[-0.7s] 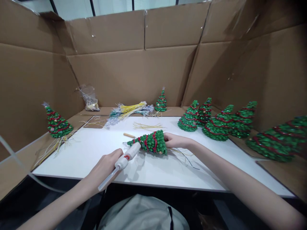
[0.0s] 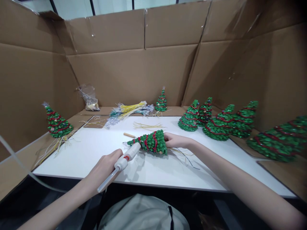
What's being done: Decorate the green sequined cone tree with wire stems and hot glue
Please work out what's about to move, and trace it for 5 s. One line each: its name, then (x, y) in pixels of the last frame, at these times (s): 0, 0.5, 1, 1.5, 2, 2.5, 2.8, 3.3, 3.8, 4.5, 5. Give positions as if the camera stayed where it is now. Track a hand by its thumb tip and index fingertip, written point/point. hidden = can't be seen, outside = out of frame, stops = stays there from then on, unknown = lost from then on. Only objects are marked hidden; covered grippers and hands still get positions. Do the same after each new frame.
white hot glue gun: (126, 158) (127, 158) (127, 159) (128, 158) (126, 159) (127, 160) (125, 160) (115, 149) (103, 143) (98, 143) (99, 144)
left hand: (122, 163)/(119, 165) (121, 164)/(120, 164) (122, 164)/(120, 165) (122, 164)/(121, 165) (121, 165)/(120, 166) (121, 165)/(120, 166) (119, 166)/(119, 167) (116, 153)/(111, 157) (107, 149)/(106, 148) (96, 154)/(94, 155) (92, 156)/(86, 161)

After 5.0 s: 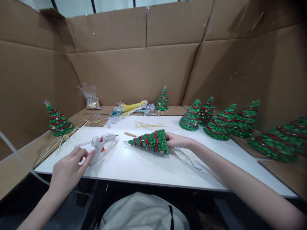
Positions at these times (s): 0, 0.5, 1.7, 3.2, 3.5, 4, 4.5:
left hand: (93, 154)/(87, 159) (129, 156)/(135, 143) (139, 152)/(145, 139) (140, 139)/(141, 142) (141, 139)/(142, 142) stops

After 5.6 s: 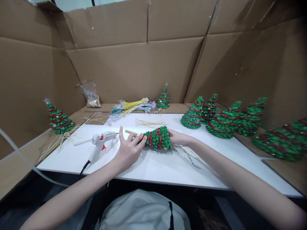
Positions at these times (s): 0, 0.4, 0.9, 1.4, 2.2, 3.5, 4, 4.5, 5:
right hand: (161, 144)/(156, 141) (161, 144)/(155, 139) (161, 144)/(155, 139) (162, 146)/(155, 139) (162, 145)/(154, 138) (162, 145)/(154, 138) (163, 137)/(165, 142) (164, 146)/(154, 138) (164, 147)/(155, 139)

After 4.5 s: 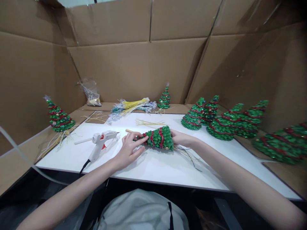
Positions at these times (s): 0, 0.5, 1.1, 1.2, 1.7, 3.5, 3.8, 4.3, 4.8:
right hand: (164, 147)/(155, 138) (165, 148)/(156, 140) (164, 147)/(156, 140) (164, 147)/(155, 139) (165, 139)/(164, 141) (162, 141)/(170, 141) (162, 140)/(169, 141) (162, 140)/(168, 141) (162, 140)/(159, 141)

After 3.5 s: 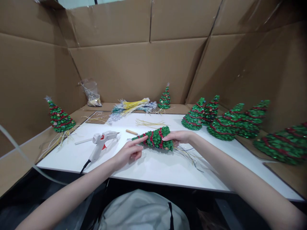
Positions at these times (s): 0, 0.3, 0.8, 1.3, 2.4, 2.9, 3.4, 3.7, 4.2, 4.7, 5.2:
right hand: (162, 141)/(170, 141) (162, 140)/(169, 141) (162, 141)/(169, 141) (162, 140)/(160, 141) (162, 139)/(161, 140) (162, 140)/(160, 141) (162, 139)/(159, 139) (161, 139)/(157, 139) (162, 139)/(162, 140) (162, 139)/(160, 140) (161, 139)/(157, 138)

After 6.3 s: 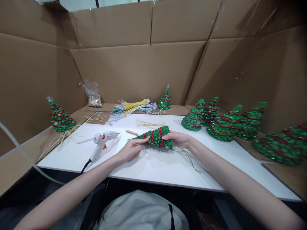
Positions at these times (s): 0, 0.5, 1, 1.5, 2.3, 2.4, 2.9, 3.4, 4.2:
thin yellow wire stem: hidden hidden hidden hidden (162, 114) (164, 110) (158, 114) (154, 118) (126, 134)
left hand: (145, 147)/(148, 138) (144, 145)/(148, 137) (148, 134)/(154, 131) (148, 131)/(155, 129) (148, 126)/(154, 124) (150, 124)/(154, 119) (156, 123)/(153, 119) (146, 125)/(143, 129) (148, 129)/(145, 128)
right hand: (162, 139)/(158, 137) (161, 138)/(161, 139) (167, 132)/(176, 138) (170, 127)/(171, 129) (175, 115)/(176, 117) (177, 111)/(177, 114) (178, 111)/(173, 118) (181, 109)/(176, 115) (165, 138)/(162, 127)

